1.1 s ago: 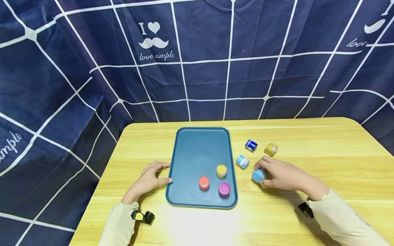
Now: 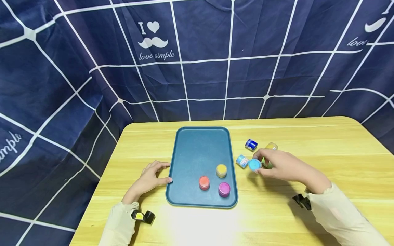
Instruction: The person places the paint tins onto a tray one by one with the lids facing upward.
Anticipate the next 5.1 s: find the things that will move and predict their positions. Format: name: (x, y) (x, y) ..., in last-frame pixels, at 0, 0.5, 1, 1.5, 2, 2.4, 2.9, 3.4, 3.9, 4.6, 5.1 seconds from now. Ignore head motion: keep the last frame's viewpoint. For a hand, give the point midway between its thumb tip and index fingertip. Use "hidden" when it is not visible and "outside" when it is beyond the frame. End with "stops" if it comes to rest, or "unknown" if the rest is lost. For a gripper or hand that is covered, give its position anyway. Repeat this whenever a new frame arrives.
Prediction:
sky blue paint tin: (255, 165) (246, 160) (236, 152) (229, 146) (222, 147) (217, 150) (216, 153) stops
right hand: (262, 167) (254, 161) (244, 155) (236, 147) (228, 148) (224, 151) (221, 153) (221, 153) (222, 152) (246, 143) (264, 148)

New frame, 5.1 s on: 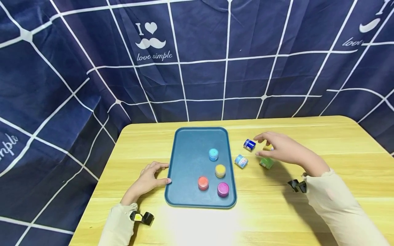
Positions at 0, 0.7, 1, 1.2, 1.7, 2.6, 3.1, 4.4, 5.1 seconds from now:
lime green paint tin: (267, 163) (267, 163) (267, 163) (267, 162) (267, 162) (268, 162) (268, 158) (248, 145) (237, 141)
right hand: (262, 148) (272, 158) (274, 161) (273, 162) (273, 164) (274, 164) (275, 161) (257, 147) (244, 144)

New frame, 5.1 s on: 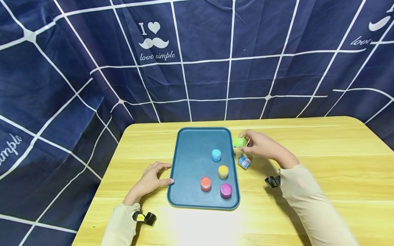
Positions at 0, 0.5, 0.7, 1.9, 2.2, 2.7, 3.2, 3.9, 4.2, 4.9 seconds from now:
lime green paint tin: (240, 142) (233, 143) (231, 144) (227, 148) stops
right hand: (247, 145) (241, 145) (240, 145) (235, 148) (234, 148) (233, 148) (234, 148) (235, 147) (240, 146) (249, 155)

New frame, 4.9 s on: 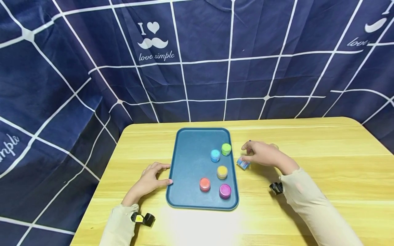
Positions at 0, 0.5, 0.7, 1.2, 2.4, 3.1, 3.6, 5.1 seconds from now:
light blue paint tin: (243, 163) (243, 162) (243, 162) (243, 162) (241, 157) (231, 154) (222, 154) (206, 167)
right hand: (248, 155) (248, 161) (248, 163) (247, 163) (247, 158) (238, 154) (228, 155) (213, 167)

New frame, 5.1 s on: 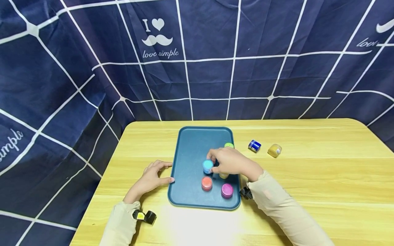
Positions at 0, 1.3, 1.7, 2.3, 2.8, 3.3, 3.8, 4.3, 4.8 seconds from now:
right hand: (215, 167) (217, 165) (230, 150) (248, 139) (256, 138) (257, 141) (258, 144) (258, 145) (257, 141)

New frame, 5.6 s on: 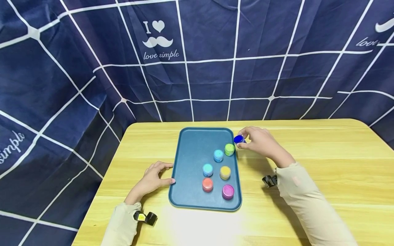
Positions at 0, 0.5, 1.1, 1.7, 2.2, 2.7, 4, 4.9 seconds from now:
dark blue paint tin: (239, 141) (227, 141) (216, 144) (209, 148) (206, 150) stops
right hand: (245, 140) (232, 140) (221, 144) (213, 148) (211, 149) (213, 151) (225, 142) (265, 137)

